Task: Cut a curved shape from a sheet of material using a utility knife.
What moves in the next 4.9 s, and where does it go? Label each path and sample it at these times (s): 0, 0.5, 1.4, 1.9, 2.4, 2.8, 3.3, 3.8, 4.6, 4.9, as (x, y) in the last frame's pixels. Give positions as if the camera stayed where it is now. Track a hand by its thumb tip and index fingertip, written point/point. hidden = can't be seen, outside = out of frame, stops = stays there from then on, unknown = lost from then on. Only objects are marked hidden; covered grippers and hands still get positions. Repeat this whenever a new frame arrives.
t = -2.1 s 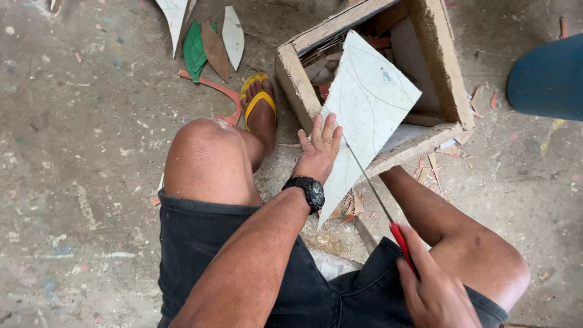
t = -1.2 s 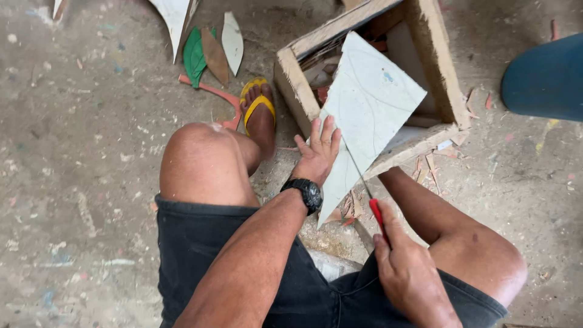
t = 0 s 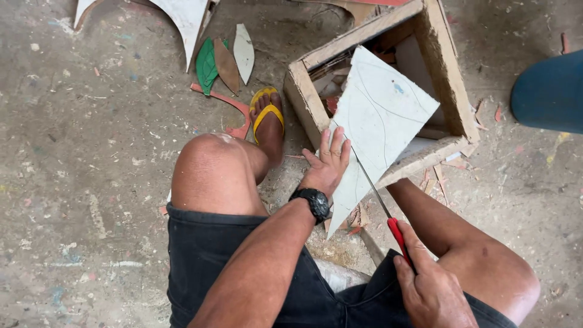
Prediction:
white triangular sheet with drawn curves: (377, 124) (382, 124) (373, 133) (366, 128) (371, 131) (369, 121) (367, 116) (366, 115) (366, 115) (364, 119)
red-handled knife with long thin blade: (390, 217) (388, 210) (386, 205) (374, 205) (378, 211) (379, 205) (389, 213) (397, 221) (383, 201) (416, 254)
left hand: (330, 159)/(349, 142) (334, 159)/(353, 141) (336, 162)/(356, 144) (345, 165)/(356, 145) (345, 170)/(361, 152) (343, 164)/(356, 143) (343, 160)/(356, 140) (342, 160)/(355, 139) (336, 159)/(355, 141) (341, 162)/(356, 141)
right hand: (399, 260)/(400, 218) (398, 253)/(399, 209) (393, 239)/(393, 205) (379, 242)/(380, 205) (384, 248)/(386, 214) (381, 242)/(383, 207) (400, 258)/(400, 215) (408, 265)/(410, 223) (392, 237)/(391, 201) (434, 315)/(432, 269)

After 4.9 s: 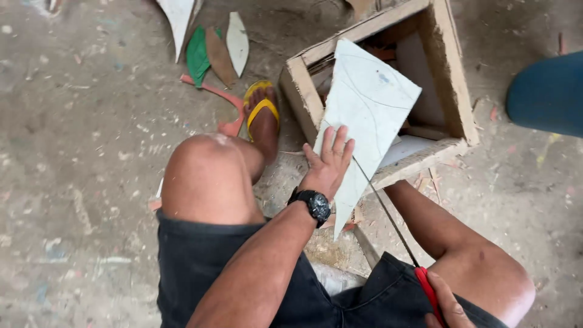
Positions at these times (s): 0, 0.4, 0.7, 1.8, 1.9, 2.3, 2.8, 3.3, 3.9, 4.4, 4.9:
white triangular sheet with drawn curves: (363, 117) (365, 114) (362, 114) (366, 112) (364, 114) (361, 115) (360, 116) (360, 115) (360, 116) (351, 110) (353, 103)
red-handled knife with long thin blade: (412, 258) (399, 237) (398, 233) (385, 212) (396, 237) (383, 219) (379, 216) (378, 210) (372, 206) (369, 202) (384, 228)
right hand: (429, 320)/(428, 274) (411, 282)/(408, 240) (408, 274)/(411, 235) (392, 252)/(391, 213) (409, 284)/(406, 241) (389, 259)/(391, 219) (386, 256)/(387, 216) (379, 246)/(379, 212) (373, 245)/(379, 209) (371, 240)/(375, 201) (391, 276)/(394, 232)

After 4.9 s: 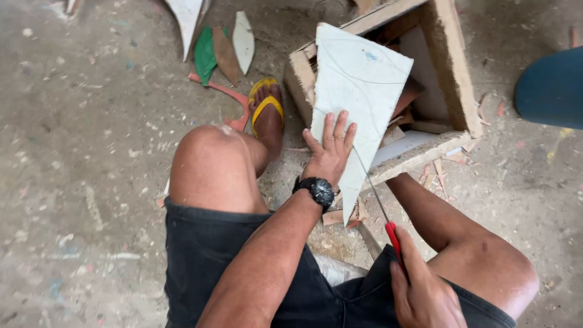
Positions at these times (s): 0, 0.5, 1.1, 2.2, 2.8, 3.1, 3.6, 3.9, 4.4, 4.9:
red-handled knife with long thin blade: (387, 220) (382, 207) (382, 206) (376, 196) (379, 205) (383, 211) (372, 183) (372, 184) (394, 224) (370, 191)
right hand: (394, 267)/(397, 224) (387, 247)/(389, 207) (384, 243)/(381, 209) (381, 235)/(380, 196) (386, 245)/(381, 206) (390, 250)/(387, 216) (377, 211)/(380, 180) (376, 214)/(380, 182) (404, 268)/(409, 226) (371, 229)/(376, 190)

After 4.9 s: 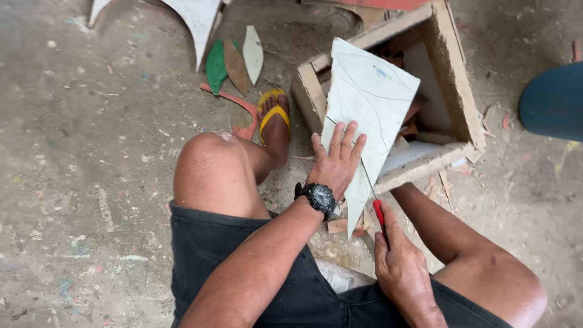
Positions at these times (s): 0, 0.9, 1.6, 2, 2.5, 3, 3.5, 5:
white triangular sheet with drawn curves: (366, 114) (360, 97) (361, 96) (368, 101) (359, 101) (365, 100) (366, 99) (360, 104)
red-handled knife with long thin blade: (376, 200) (375, 184) (403, 228) (374, 179) (372, 182) (372, 182) (372, 180) (365, 175)
left hand: (350, 158)/(364, 135) (350, 160)/(341, 162) (352, 148)/(349, 143) (347, 162)/(348, 144) (334, 151)/(337, 156) (355, 153)/(353, 149) (350, 147)/(354, 147) (348, 151)/(347, 156)
right hand: (377, 237)/(382, 200) (377, 217)/(382, 182) (412, 270)/(418, 231) (378, 211)/(381, 176) (375, 214)/(378, 179) (377, 214)/(379, 179) (375, 211)/(378, 178) (367, 203)/(370, 173)

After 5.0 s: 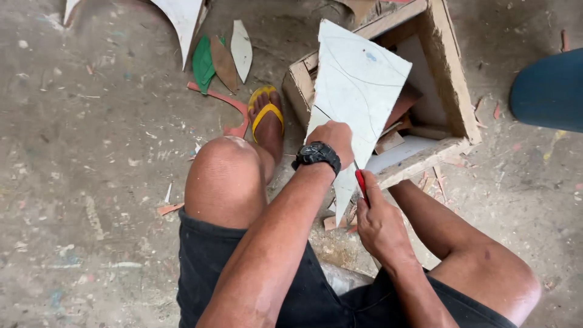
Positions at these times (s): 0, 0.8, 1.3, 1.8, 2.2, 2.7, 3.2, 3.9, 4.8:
red-handled knife with long thin blade: (359, 173) (362, 181) (362, 173) (364, 175) (360, 167) (393, 239) (378, 209) (390, 239) (364, 187)
right hand: (363, 202)/(365, 170) (365, 214)/(367, 179) (365, 201)/(368, 169) (367, 206)/(372, 173) (362, 194)/(367, 164) (403, 287)/(411, 245) (384, 250)/(385, 211) (402, 285)/(403, 243) (369, 220)/(371, 185)

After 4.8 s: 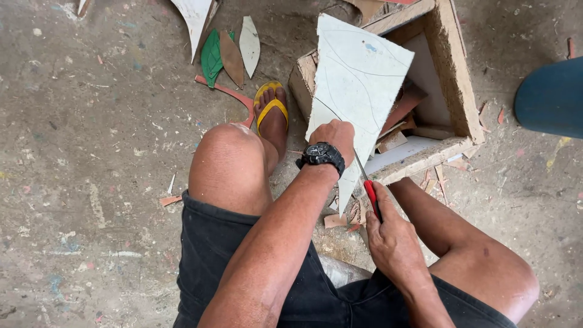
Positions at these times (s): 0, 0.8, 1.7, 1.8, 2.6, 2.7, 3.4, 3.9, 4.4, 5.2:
red-handled knife with long thin blade: (367, 181) (364, 174) (368, 185) (386, 226) (395, 237) (389, 222) (368, 181) (394, 234) (379, 204) (368, 190)
right hand: (372, 214)/(374, 180) (367, 203)/(366, 173) (370, 217)/(373, 185) (394, 261)/(393, 223) (410, 287)/(410, 247) (398, 261)/(398, 224) (370, 208)/(374, 179) (405, 276)/(410, 237) (385, 241)/(384, 206) (371, 220)/(374, 187)

